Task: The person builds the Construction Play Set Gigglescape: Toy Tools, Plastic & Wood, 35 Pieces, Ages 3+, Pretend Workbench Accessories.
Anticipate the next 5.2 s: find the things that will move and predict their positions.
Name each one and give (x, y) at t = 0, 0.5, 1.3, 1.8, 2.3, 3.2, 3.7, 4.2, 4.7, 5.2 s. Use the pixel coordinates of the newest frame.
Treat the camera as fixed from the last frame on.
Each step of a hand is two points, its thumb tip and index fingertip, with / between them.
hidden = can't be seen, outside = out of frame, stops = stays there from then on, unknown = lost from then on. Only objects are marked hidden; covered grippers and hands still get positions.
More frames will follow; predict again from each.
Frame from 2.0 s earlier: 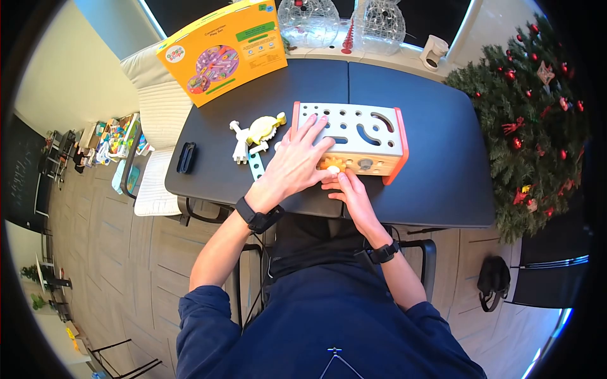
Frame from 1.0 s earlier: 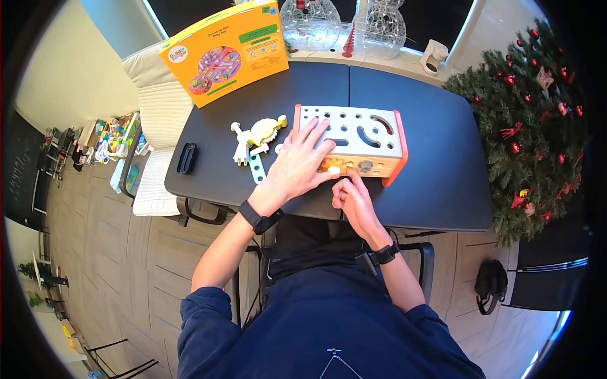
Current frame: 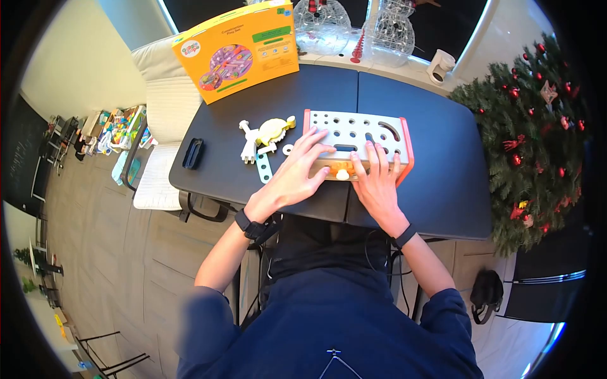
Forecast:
wooden toy toolbox with red ends: (358, 146) (362, 146) (361, 145) (361, 144) (361, 144) (354, 153) (350, 175) (353, 175) (355, 167) (355, 165)
white toy bolt: (267, 149) hidden hidden (301, 127) (303, 129) (303, 130) (307, 146) (310, 160) (313, 174) (313, 174)
white toy nut: (287, 150) (287, 150) (287, 150) (287, 150) (287, 150) (287, 150) (287, 150) (287, 150) (291, 146) (295, 160)
left hand: (321, 167)/(330, 148) (267, 153)/(274, 144) (279, 139)/(275, 133) (297, 128)/(292, 131) (299, 130)/(294, 132) (298, 136)/(302, 141) (293, 148)/(304, 154) (298, 168)/(303, 178) (293, 155)/(285, 147) (300, 157)/(291, 159)
right hand: (357, 179)/(352, 152) (367, 176)/(363, 153) (366, 175)/(364, 153) (367, 175)/(364, 153) (366, 175)/(363, 152) (372, 171)/(373, 120) (368, 154)/(360, 141) (361, 148)/(357, 147) (362, 135)/(357, 149) (360, 135)/(359, 149)

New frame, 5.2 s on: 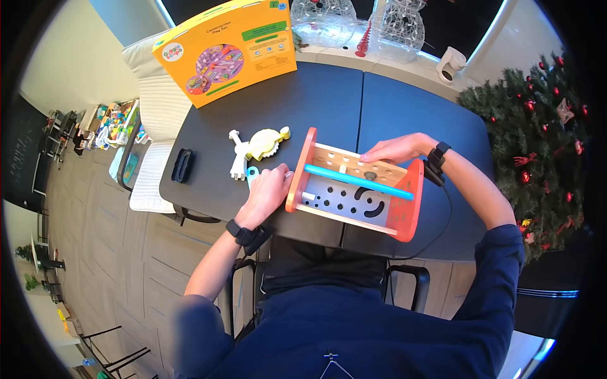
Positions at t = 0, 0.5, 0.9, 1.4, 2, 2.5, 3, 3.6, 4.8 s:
wooden toy toolbox with red ends: (354, 187) (354, 194) (354, 194) (354, 194) (354, 194) (365, 197) stops
white toy bolt: (307, 196) (307, 196) (307, 196) (307, 196) (310, 199) (304, 212) (300, 213) stops
white toy nut: (287, 183) (292, 208) (296, 232) (308, 234) (321, 197) (321, 212) (318, 213) hidden hidden
left hand: (293, 177)/(284, 178) (292, 189)/(283, 199) (300, 234)/(295, 237) (311, 235)/(309, 237) (298, 189)/(297, 198) (299, 211)/(301, 209) (292, 206)/(296, 207) (293, 212)/(295, 210) (290, 211)/(292, 210)
right hand: (361, 157)/(359, 168) (395, 157)/(390, 148) (318, 268)/(314, 251) (314, 244)/(316, 231) (324, 203)/(329, 198) (323, 216)/(327, 208) (317, 216)/(323, 211) (319, 218)/(322, 209) (313, 218)/(318, 209)

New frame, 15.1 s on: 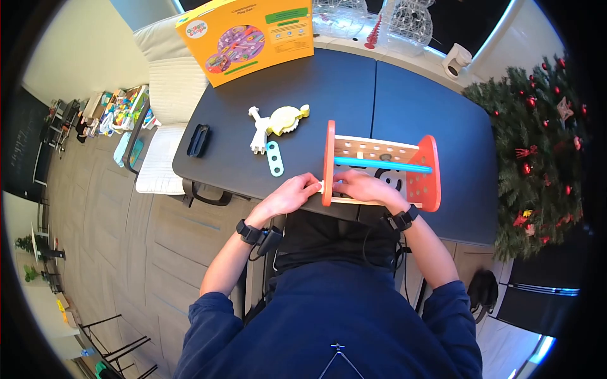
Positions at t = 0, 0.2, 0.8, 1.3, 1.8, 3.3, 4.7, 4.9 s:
wooden toy toolbox with red ends: (380, 169) (380, 168) (381, 171) (380, 163) (382, 139) (372, 150) stops
white toy bolt: (322, 187) (321, 186) (334, 177) (334, 177) hidden hidden hidden hidden
white toy bolt: (255, 114) (255, 114) (255, 114) (255, 114) (255, 114) (325, 87) (423, 156) (422, 158)
left hand: (321, 184)/(318, 190) (320, 185)/(318, 189) (317, 168)/(320, 164) (317, 138)/(330, 155) (313, 151)/(319, 140) (331, 93)/(321, 80) (419, 167)/(425, 127) (416, 169)/(426, 125)
right hand: (332, 187)/(330, 184) (331, 186)/(329, 183) (442, 162)/(436, 158) (451, 149)/(428, 145) (455, 159)/(438, 142) (455, 156)/(443, 152) (426, 162)/(430, 153) (427, 169)/(425, 158)

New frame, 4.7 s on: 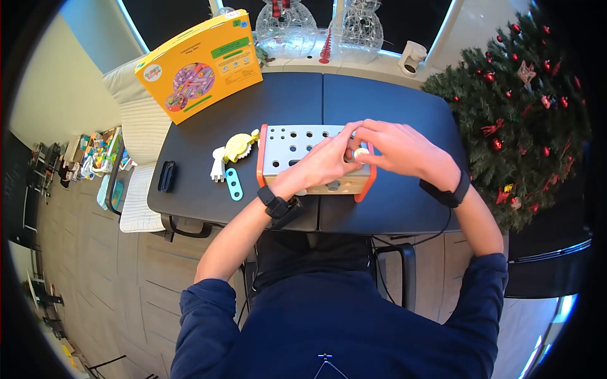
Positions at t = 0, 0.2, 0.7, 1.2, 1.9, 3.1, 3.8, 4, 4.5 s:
left hand: (361, 166)/(361, 126) (359, 169)/(363, 125) (356, 169)/(361, 120) (356, 168)/(357, 115) (354, 167)/(357, 111) stops

